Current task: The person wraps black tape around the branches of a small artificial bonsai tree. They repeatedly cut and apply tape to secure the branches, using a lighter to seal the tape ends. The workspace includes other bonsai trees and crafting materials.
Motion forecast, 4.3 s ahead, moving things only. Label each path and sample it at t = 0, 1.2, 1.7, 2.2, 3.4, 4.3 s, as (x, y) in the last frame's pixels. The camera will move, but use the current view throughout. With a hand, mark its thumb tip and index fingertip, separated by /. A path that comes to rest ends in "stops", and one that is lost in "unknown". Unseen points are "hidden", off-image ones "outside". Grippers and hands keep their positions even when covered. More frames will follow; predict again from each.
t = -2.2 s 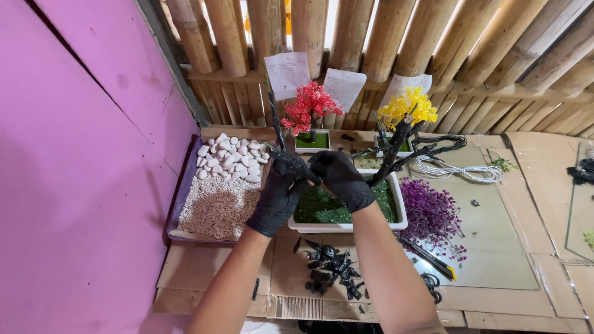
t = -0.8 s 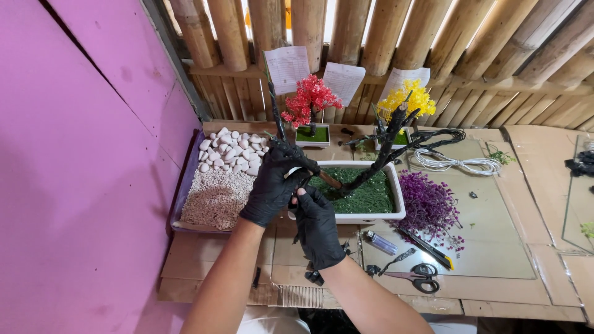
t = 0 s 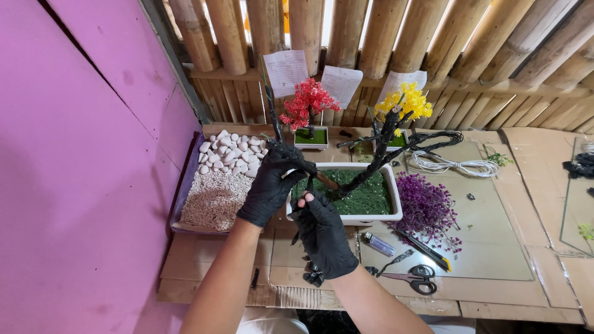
black tape strip: (309, 185) (320, 168) (322, 166) (321, 166) (309, 188) (307, 186)
left hand: (309, 168)/(308, 163) (313, 167)/(312, 155) (298, 147)/(306, 141) (302, 147)/(307, 143) (310, 183)/(309, 177) (304, 192)/(299, 182)
right hand: (308, 197)/(304, 194) (333, 166)/(329, 163) (333, 162)/(333, 163) (332, 162)/(335, 165) (307, 199)/(309, 184) (303, 187)/(299, 185)

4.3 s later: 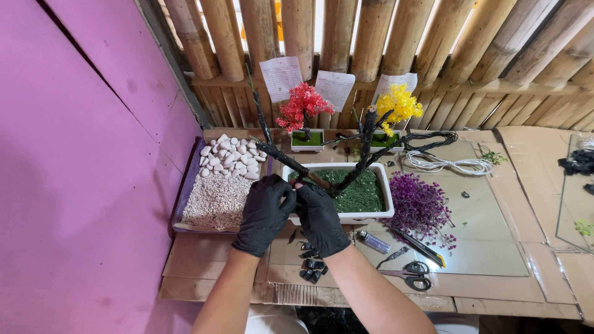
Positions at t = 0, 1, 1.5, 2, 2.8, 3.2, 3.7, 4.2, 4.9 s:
black tape strip: (298, 181) (300, 186) (305, 178) (309, 167) (310, 166) (309, 162) (308, 163) (305, 169) (306, 171)
left hand: (295, 187)/(291, 178) (281, 189)/(283, 189) (304, 177)/(305, 166) (306, 173)/(306, 160) (305, 171)/(304, 161) (295, 154)/(300, 150) (297, 152)/(298, 145) (293, 158)/(299, 148) (298, 168)/(298, 161)
right hand: (293, 182)/(290, 180) (296, 190)/(293, 191) (309, 188)/(303, 187) (321, 169)/(316, 170) (314, 157)/(319, 161) (315, 158)/(321, 160) (318, 157)/(312, 157) (305, 175)/(312, 156) (309, 180)/(313, 162)

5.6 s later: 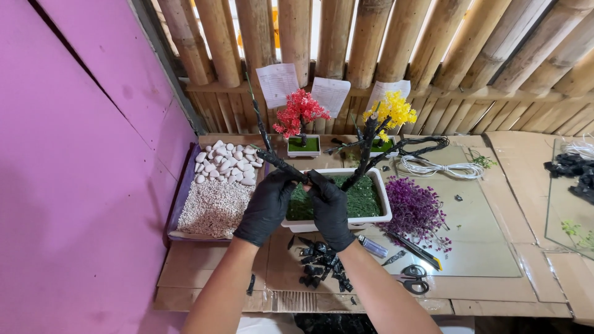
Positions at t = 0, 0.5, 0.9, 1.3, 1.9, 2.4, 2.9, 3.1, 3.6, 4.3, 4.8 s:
blue lighter: (372, 246) (372, 246) (372, 246) (372, 246) (372, 246) (372, 246) (367, 247) (353, 228) (329, 188) (319, 188) (336, 198)
right hand: (306, 188)/(310, 170) (302, 192)/(309, 177) (304, 187)/(304, 184) (303, 185)/(304, 183) (308, 179)/(309, 175) (376, 250)/(377, 230) (363, 253)/(368, 238) (342, 231)/(350, 223) (318, 192)/(327, 187) (307, 194)/(320, 188) (319, 200)/(333, 188)

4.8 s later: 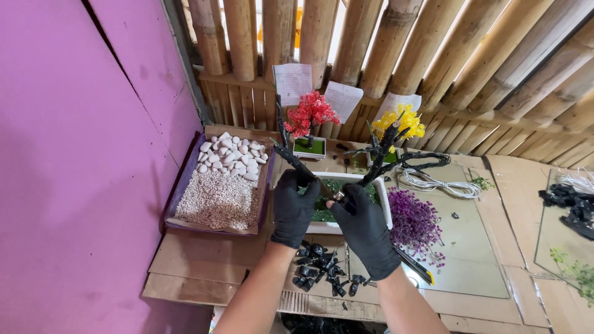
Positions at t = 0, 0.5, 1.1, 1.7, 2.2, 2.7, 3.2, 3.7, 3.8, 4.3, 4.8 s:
blue lighter: (344, 201) (363, 231) (340, 266) (340, 170) (337, 158) (336, 157) (341, 158) (365, 235) (365, 246) (362, 247) (364, 253)
left hand: (317, 175)/(311, 178) (278, 208)/(280, 192) (294, 251)/(296, 249) (294, 249)/(295, 246) (294, 249)/(290, 247) (294, 248)/(291, 246) (294, 247)/(293, 243) (295, 247)/(296, 246) (295, 247)/(297, 246) (290, 249)/(288, 241) (291, 249)/(289, 240)
right hand: (326, 201)/(340, 191) (345, 230)/(352, 217) (327, 265)/(329, 261) (327, 165)/(315, 171) (326, 156)/(314, 166) (326, 159)/(317, 163) (331, 160)/(318, 163) (353, 237)/(357, 217) (358, 251)/(361, 229) (357, 250)/(359, 236) (371, 261)/(371, 241)

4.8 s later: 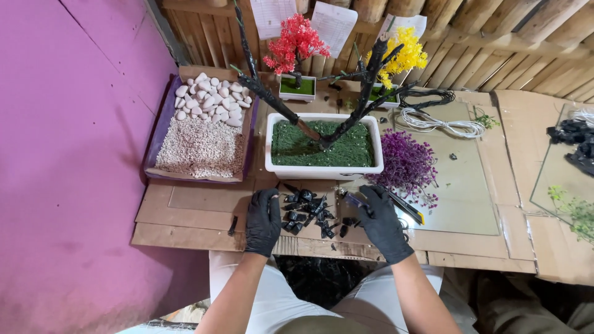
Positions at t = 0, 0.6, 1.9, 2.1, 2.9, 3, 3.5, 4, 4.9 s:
black-branched bonsai in white planter: (324, 143) (324, 143) (324, 143) (324, 143) (324, 146) (325, 145) (326, 137) (328, 132) (320, 125)
left hand: (276, 197)/(275, 189) (264, 207)/(270, 191) (287, 228)/(286, 230) (279, 223)/(280, 224) (267, 125)/(264, 124) (271, 123)/(271, 122) (270, 123)/(270, 116) (275, 140)/(271, 136) (293, 167)/(288, 170)
right hand: (360, 206)/(361, 187) (379, 235)/(399, 215) (317, 232)/(321, 221) (301, 227)/(307, 212) (380, 175)/(386, 166) (378, 169)/(382, 161) (379, 148)/(381, 141) (380, 118)/(381, 115) (343, 80)/(341, 78)

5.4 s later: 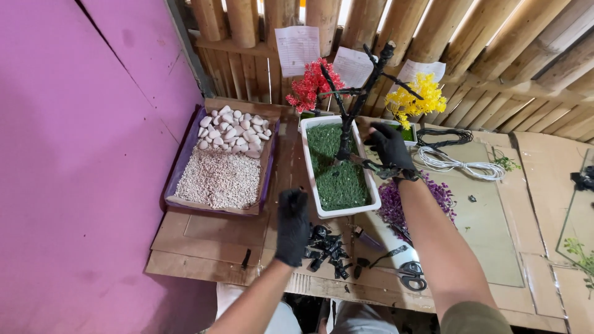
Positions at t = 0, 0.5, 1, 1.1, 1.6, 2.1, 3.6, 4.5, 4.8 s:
black-branched bonsai in white planter: (341, 164) (344, 162) (335, 159) (334, 156) (340, 154) (350, 169) (349, 176) stops
left hand: (306, 192)/(308, 199) (302, 125)/(306, 118) (293, 122)/(291, 130) (289, 125)/(286, 133) (282, 148)/(284, 156) (293, 192)/(288, 181) (281, 227)/(285, 222) (298, 237)/(296, 225) (295, 247)/(296, 237)
right hand: (371, 130)/(367, 126) (369, 210)/(355, 215) (367, 191)/(361, 200) (372, 182)/(367, 193) (387, 157)/(385, 166) (397, 164)/(396, 171) (345, 258)/(350, 242) (366, 252)/(361, 247) (368, 250)/(365, 245)

